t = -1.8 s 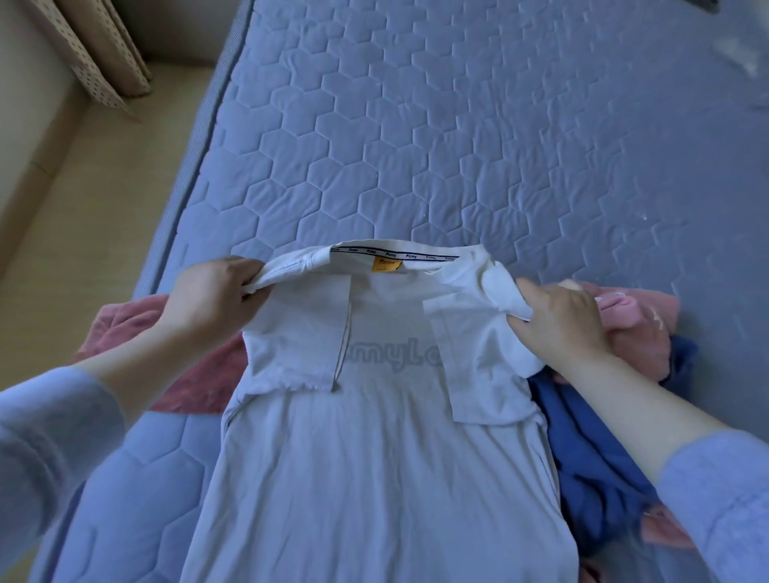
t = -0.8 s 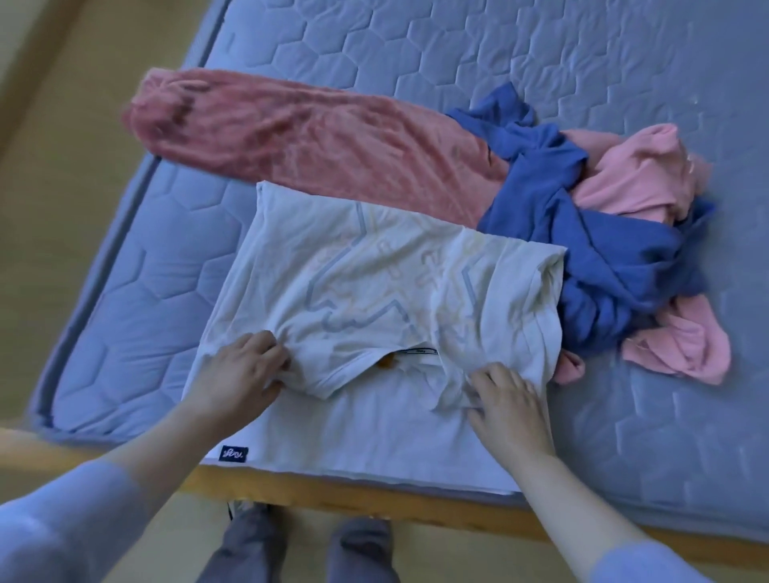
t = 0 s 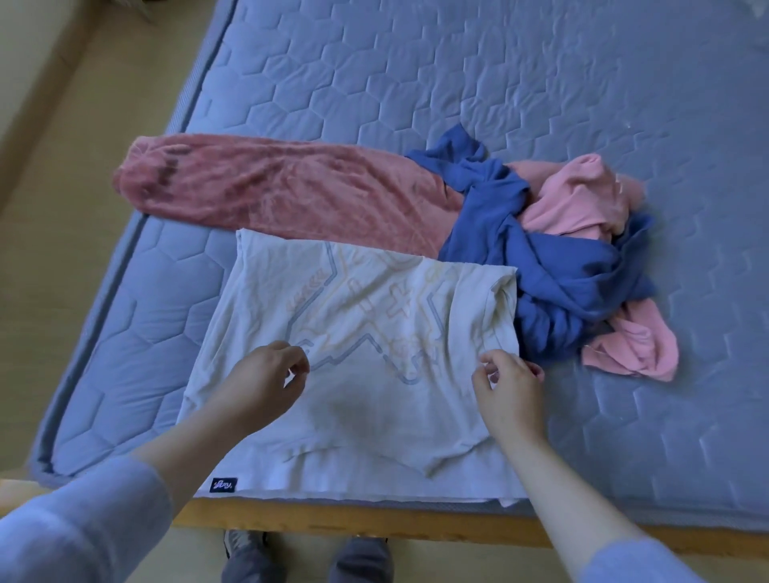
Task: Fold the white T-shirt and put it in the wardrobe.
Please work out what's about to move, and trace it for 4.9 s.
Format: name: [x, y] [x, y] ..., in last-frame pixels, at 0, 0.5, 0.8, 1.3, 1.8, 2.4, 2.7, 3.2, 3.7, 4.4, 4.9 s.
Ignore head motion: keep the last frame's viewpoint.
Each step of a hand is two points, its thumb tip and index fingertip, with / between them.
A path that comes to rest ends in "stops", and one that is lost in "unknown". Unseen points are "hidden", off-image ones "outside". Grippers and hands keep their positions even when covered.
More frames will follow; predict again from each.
white T-shirt: [367, 367] [380, 359] [379, 353] [382, 350] [360, 355] [358, 354] [359, 359] [359, 359] [372, 360] [374, 343] [368, 337]
left hand: [302, 371]/[304, 376] [354, 293]/[357, 291] [361, 267]/[364, 265] [373, 241]/[371, 248] [282, 239]/[271, 239] [247, 229]/[243, 240] [259, 220]/[244, 218] [468, 254]/[465, 242] [522, 284]/[512, 271] [528, 268]/[517, 260] [520, 277]/[525, 267]
right hand: [482, 369]/[479, 363] [493, 270]/[489, 290] [523, 272]/[518, 259] [542, 271]/[536, 272] [466, 261]/[471, 244] [360, 271]/[363, 257] [385, 276]/[393, 263] [515, 356]/[518, 353] [507, 409]/[524, 430] [528, 449]/[529, 454] [516, 406]/[540, 439]

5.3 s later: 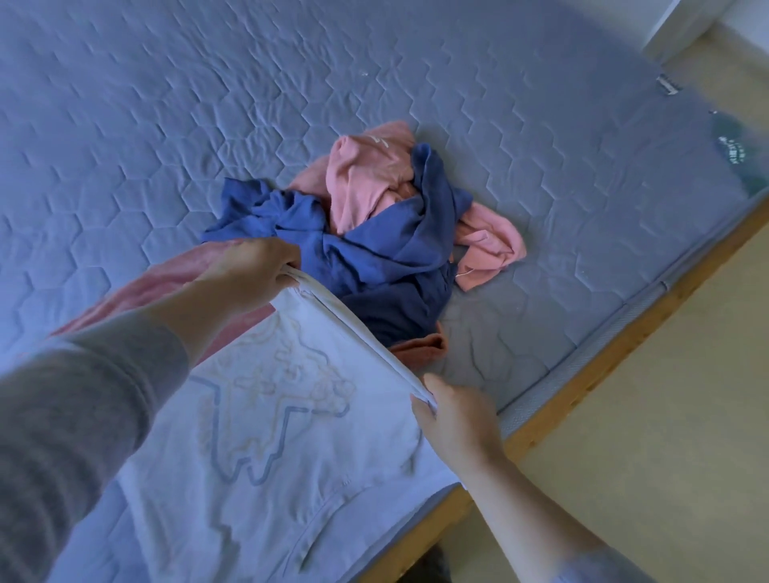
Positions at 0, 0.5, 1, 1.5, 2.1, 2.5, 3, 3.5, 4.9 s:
white T-shirt: [276, 439] [250, 490] [285, 474] [287, 471] [275, 472] [274, 470] [277, 461] [275, 471] [211, 446]
left hand: [295, 274]/[287, 275] [133, 378]/[138, 370] [104, 450]/[117, 438] [93, 487]/[107, 461] [139, 506]/[139, 501] [101, 522]/[109, 522] [157, 539]/[152, 562] [161, 578]/outside [55, 534]/[59, 533]
right hand: [416, 394]/[435, 408] [262, 568]/[259, 570] outside outside outside outside outside outside [223, 413]/[227, 411]

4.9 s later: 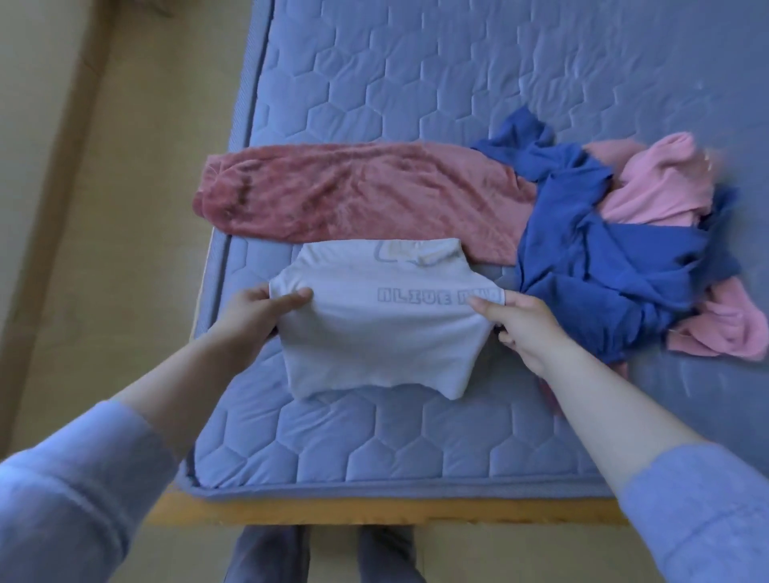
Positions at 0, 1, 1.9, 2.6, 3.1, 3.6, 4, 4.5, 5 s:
white T-shirt: [384, 313] [377, 381] [381, 371] [379, 373] [378, 399] [375, 388] [375, 392] [374, 394] [506, 311]
left hand: [308, 293]/[307, 294] [304, 377]/[300, 387] [330, 295]/[335, 290] [343, 326]/[325, 306] [324, 390]/[303, 347] [337, 356]/[304, 323] [334, 377]/[310, 372] [333, 355]/[322, 361] [382, 145]/[376, 193]
right hand: [466, 297]/[465, 298] [442, 403]/[454, 428] [461, 345]/[453, 353] [444, 354]/[438, 355] [457, 406]/[444, 413] [447, 371]/[447, 391] [446, 401]/[448, 412] [455, 375]/[461, 385] [756, 333]/[735, 367]

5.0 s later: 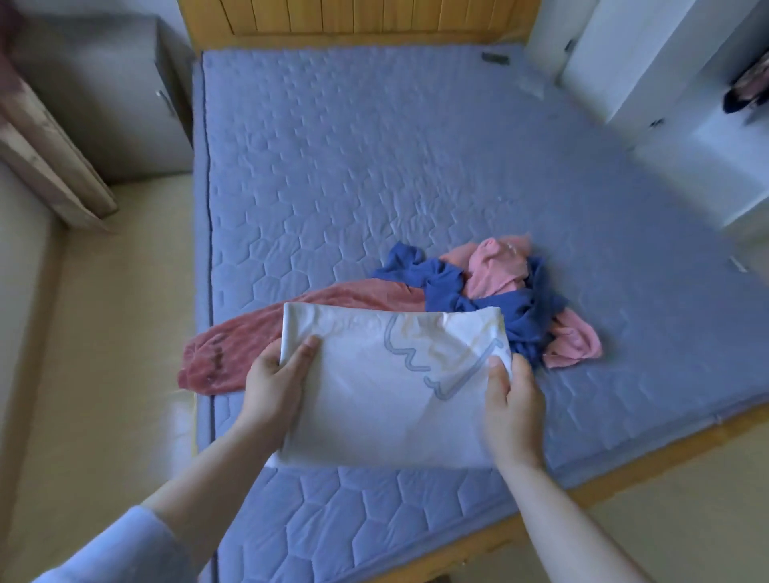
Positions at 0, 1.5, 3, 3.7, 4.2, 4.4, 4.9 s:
white T-shirt: [390, 387] hidden hidden hidden outside outside outside

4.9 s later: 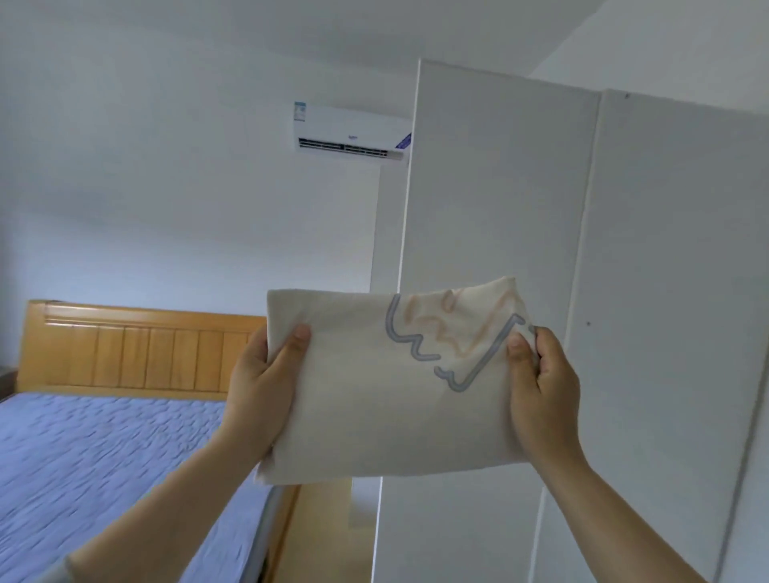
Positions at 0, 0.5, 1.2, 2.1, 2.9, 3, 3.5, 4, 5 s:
white T-shirt: [396, 385] [281, 320] [291, 293] [395, 287] [495, 290] [501, 289] [518, 297] [508, 292] [523, 295]
left hand: [301, 326]/[305, 341] [214, 285]/[219, 294] [252, 270]/[255, 274] [366, 267]/[369, 270] [466, 267]/[468, 271] [473, 266]/[475, 269] [498, 278]/[502, 281] [497, 280]/[498, 282] [503, 289]/[514, 282]
right hand: [517, 337]/[522, 366] [355, 286]/[356, 305] [341, 272]/[337, 281] [429, 270]/[424, 278] [517, 269]/[515, 276] [521, 266]/[520, 272] [507, 276]/[527, 272] [485, 288]/[486, 287] [507, 292]/[514, 284]

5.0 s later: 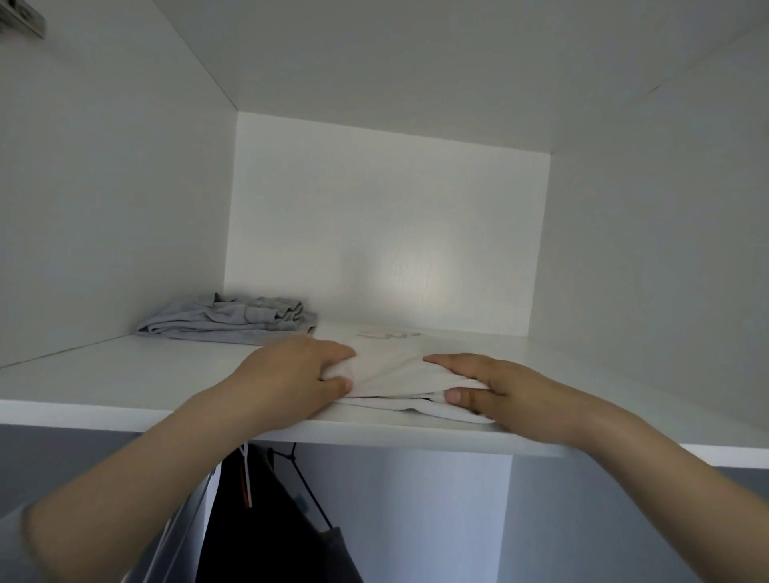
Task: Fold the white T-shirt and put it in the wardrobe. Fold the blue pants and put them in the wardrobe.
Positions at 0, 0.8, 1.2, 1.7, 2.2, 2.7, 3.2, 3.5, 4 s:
white T-shirt: [402, 375] [366, 340] [363, 333] [363, 331] [363, 328] [363, 328] [363, 328] [363, 328] hidden
left hand: [355, 373]/[361, 338] [336, 342]/[331, 333] [336, 334]/[321, 332] [332, 328]/[315, 315] [350, 337]/[336, 329] [390, 352]/[375, 351] [443, 363]/[440, 352] [644, 582]/[647, 549] unknown
right hand: [443, 391]/[420, 355] [398, 348]/[388, 329] [389, 341]/[381, 324] [389, 335]/[414, 311] [408, 352]/[426, 328] [512, 342]/[504, 349] [572, 420]/[552, 419] outside unknown

